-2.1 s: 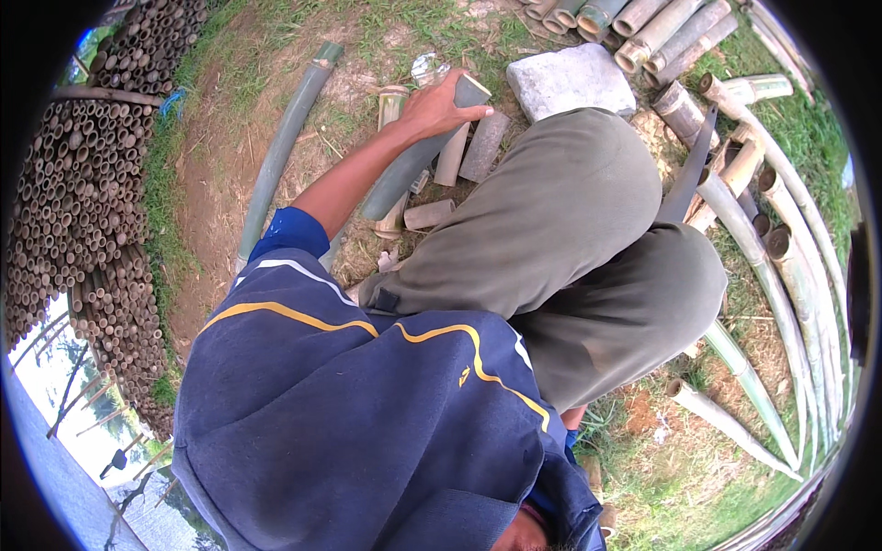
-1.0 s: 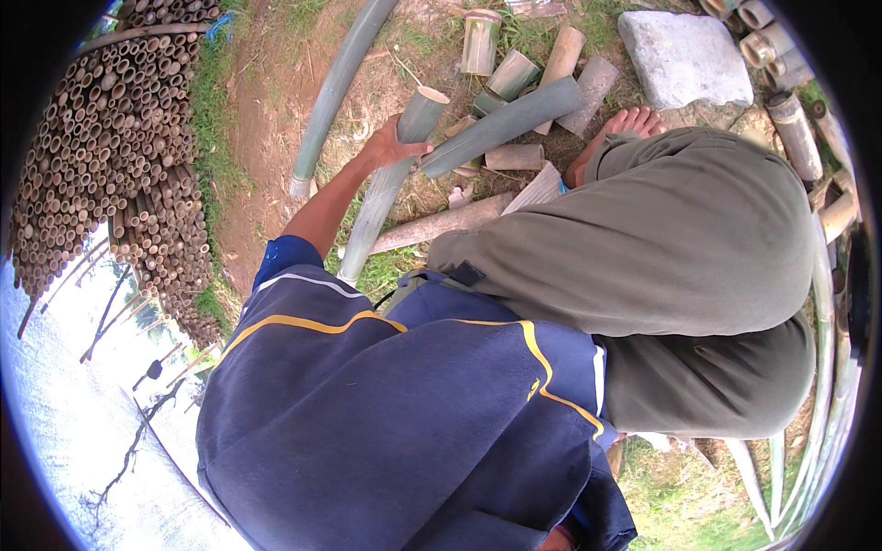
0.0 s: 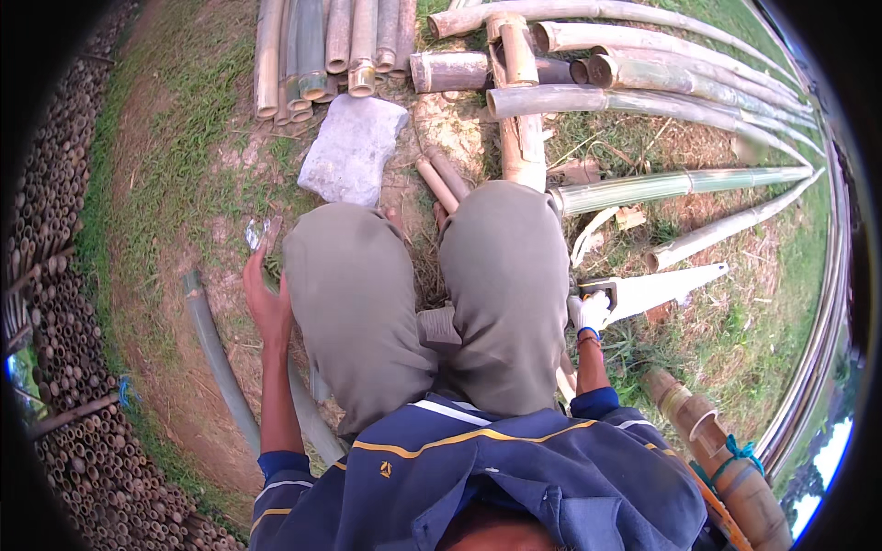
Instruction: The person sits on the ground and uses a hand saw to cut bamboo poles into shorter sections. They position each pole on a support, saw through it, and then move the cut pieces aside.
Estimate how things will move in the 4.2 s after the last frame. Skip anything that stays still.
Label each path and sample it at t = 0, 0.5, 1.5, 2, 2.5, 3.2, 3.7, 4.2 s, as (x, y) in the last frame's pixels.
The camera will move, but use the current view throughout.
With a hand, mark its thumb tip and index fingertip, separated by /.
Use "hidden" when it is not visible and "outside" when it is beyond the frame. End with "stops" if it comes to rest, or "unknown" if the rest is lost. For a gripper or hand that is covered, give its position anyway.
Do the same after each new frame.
hand saw with black and yellow handle: (645, 291) (656, 290) (666, 294) stops
long grey-green bamboo pole: (655, 105) (647, 103) (611, 103) (583, 105) (570, 104) (613, 107) (584, 103) (611, 105)
thin tan bamboo measuring stick: (452, 179) (452, 179) (505, 249) (522, 237) (441, 202) (467, 122) (460, 128) (454, 123)
left hand: (291, 269)/(264, 246) (504, 123)/(504, 83) (340, 168)/(325, 137) (340, 164)/(321, 134) (355, 164)/(342, 157) (303, 154)/(302, 159) (300, 154)/(301, 161) (298, 151)/(308, 157)
right hand: (577, 299)/(596, 293) (565, 296)/(589, 291) (543, 323)/(553, 309) (588, 314)/(593, 298) (598, 295)/(591, 268) (560, 127)/(558, 105) (548, 147)/(567, 134) (503, 193)/(521, 169)

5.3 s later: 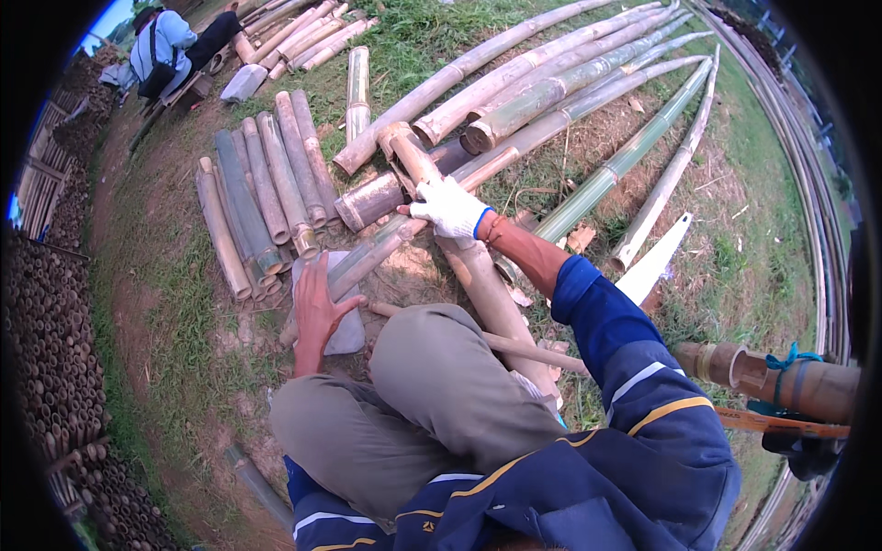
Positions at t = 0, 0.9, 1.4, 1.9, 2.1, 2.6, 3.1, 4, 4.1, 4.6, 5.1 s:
hand saw with black and yellow handle: (648, 270) (648, 270) (648, 270) (643, 277) (644, 278) (643, 287) (665, 205) (466, 209) (470, 210) (452, 238) (448, 226)
long grey-green bamboo pole: (513, 149) (518, 151) (529, 139) (515, 149) (517, 147) (500, 160) (496, 160) (488, 167) stops
thin tan bamboo measuring stick: (375, 258) (337, 283) (340, 276) (347, 275) (348, 271) (344, 276) (338, 279) (328, 288) (327, 289) (307, 310) (310, 301)
left hand: (352, 292)/(325, 254) (315, 312)/(303, 270) (426, 235)/(402, 202) (437, 233)/(416, 196) (434, 230)/(415, 200) (431, 232)/(411, 209) (429, 232)/(410, 210) (427, 236)/(407, 208) (427, 236)/(406, 208) (405, 259)/(388, 226) (403, 253)/(388, 224)
right hand: (433, 220)/(404, 209) (401, 249)/(389, 231) (450, 217)/(440, 189) (591, 329)/(609, 316) (588, 318)/(606, 306) (586, 333)/(603, 321) (618, 317)/(635, 295) (524, 279)/(509, 268) (525, 281)/(512, 269) (507, 313)/(502, 296) (505, 320)/(502, 289)

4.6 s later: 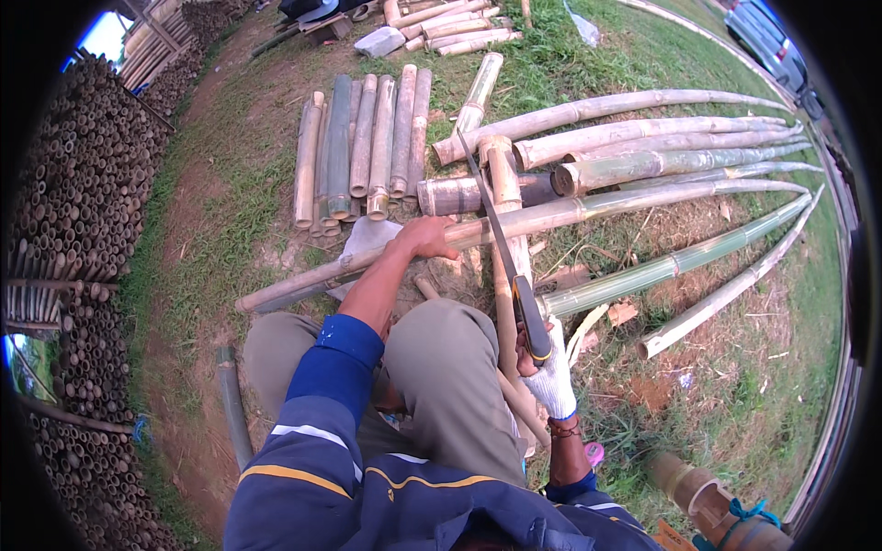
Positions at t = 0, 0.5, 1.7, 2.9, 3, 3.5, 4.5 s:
hand saw with black and yellow handle: (504, 255) (506, 245) (513, 281) (512, 283) (504, 255) (516, 323) (496, 248)
right hand: (523, 345)/(526, 329) (518, 351)/(529, 324) (523, 381)/(537, 347) (518, 369)/(535, 334) (513, 346)/(528, 311) (520, 427)/(542, 389) (506, 330)/(520, 294)

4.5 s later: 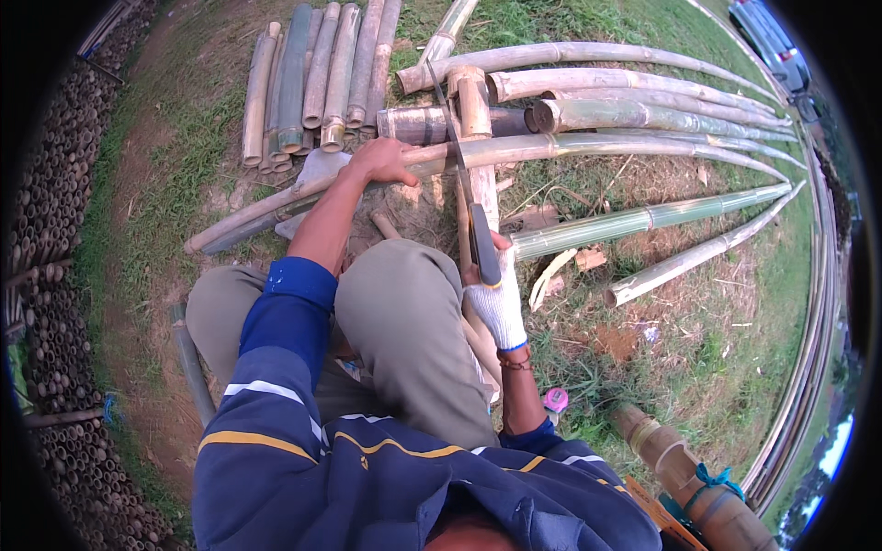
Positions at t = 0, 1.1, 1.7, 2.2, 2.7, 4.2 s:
hand saw with black and yellow handle: (466, 186) (467, 142) (465, 138) (470, 213) (486, 285) (469, 205)
long grey-green bamboo pole: (537, 146) (526, 156) (532, 151) (524, 149) (527, 147) (593, 164)
right hand: (470, 273)/(486, 235) (475, 227)/(488, 199) (469, 208)/(485, 176) (478, 296)/(494, 261) (492, 382)/(508, 350) (465, 286)/(485, 248)

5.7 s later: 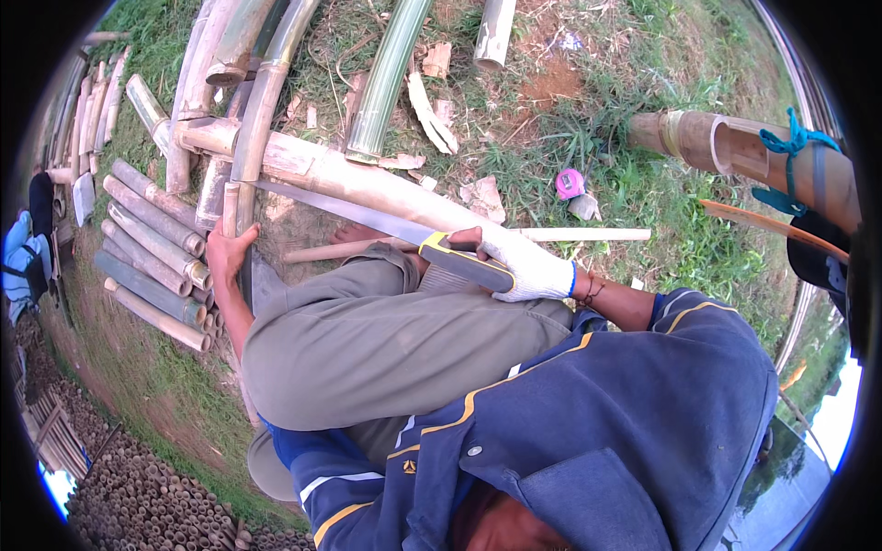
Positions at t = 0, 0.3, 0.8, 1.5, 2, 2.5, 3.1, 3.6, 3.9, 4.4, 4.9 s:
hand saw with black and yellow handle: (386, 225) (273, 188) (275, 195) (265, 195) (328, 227) (284, 218) (272, 216) (280, 229) (274, 114) (568, 66) (547, 79)
long grey-green bamboo pole: (270, 76) (263, 88) (242, 94) (237, 7) stops
thin tan bamboo measuring stick: (234, 324) (236, 323) (236, 311) (236, 326) (206, 303) (145, 336) (137, 284) (96, 313) (127, 324) (218, 390) (154, 331)
short grey-green bamboo section: hidden hidden hidden (255, 284) (219, 288) (150, 320) (140, 276) stops
left hand: (257, 228)/(238, 217) (257, 223)/(237, 211) (263, 220)/(242, 203) (252, 222)/(226, 207) (220, 247)/(179, 220) (192, 317)/(192, 290) (177, 302)/(176, 279) (129, 316)/(119, 309) (175, 297)/(169, 290) (206, 297)/(203, 298) (180, 282)/(176, 273)
right hand: (479, 283)/(449, 244) (352, 231)/(330, 189) (370, 221)/(342, 185) (361, 223)/(333, 186) (428, 239)/(404, 207) (419, 231)/(404, 206) (438, 234)/(420, 214) (427, 231)/(409, 207) (510, 165)/(526, 142) (556, 126)/(565, 104) (403, 185)/(391, 160)

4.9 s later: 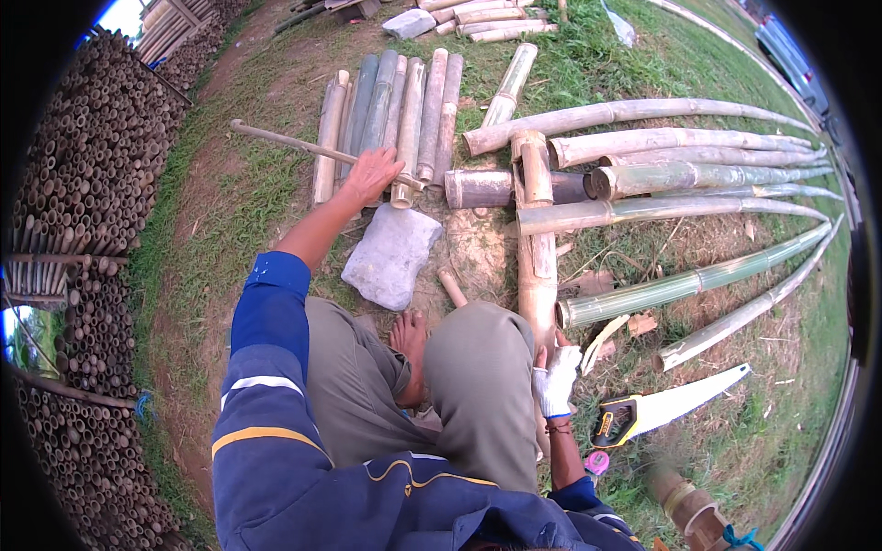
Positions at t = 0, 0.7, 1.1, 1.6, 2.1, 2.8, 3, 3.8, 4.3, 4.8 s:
hand saw with black and yellow handle: (664, 405) (664, 405) (664, 405) (664, 405) (664, 405) (664, 405) (664, 405) (664, 405) (667, 403) (698, 437)
long grey-green bamboo pole: (682, 207) (695, 209) (674, 211) (586, 215) (610, 214) (573, 219) (578, 219) (600, 217) (620, 211) (579, 213)
thin tan bamboo measuring stick: (331, 153) (473, 221) (410, 217) (208, 263) (416, 238) (420, 228) (426, 231) (447, 225) (420, 227) (388, 228)
left hand: (386, 173)/(395, 166) (529, 242)/(530, 205) (462, 252)/(464, 225) (290, 234)/(300, 208) (507, 244)/(510, 203) (414, 241)/(430, 212) (406, 244)/(422, 220) (477, 234)/(479, 212) (511, 244)/(506, 209) (491, 238)/(469, 219)
right hand: (544, 350)/(560, 333) (520, 343)/(549, 328) (521, 341)/(551, 326) (534, 340)/(554, 326) (538, 272)/(546, 259) (564, 209)/(564, 203) (561, 210)/(561, 204) (542, 360)/(558, 338) (591, 421)/(614, 413) (663, 448)/(684, 440)

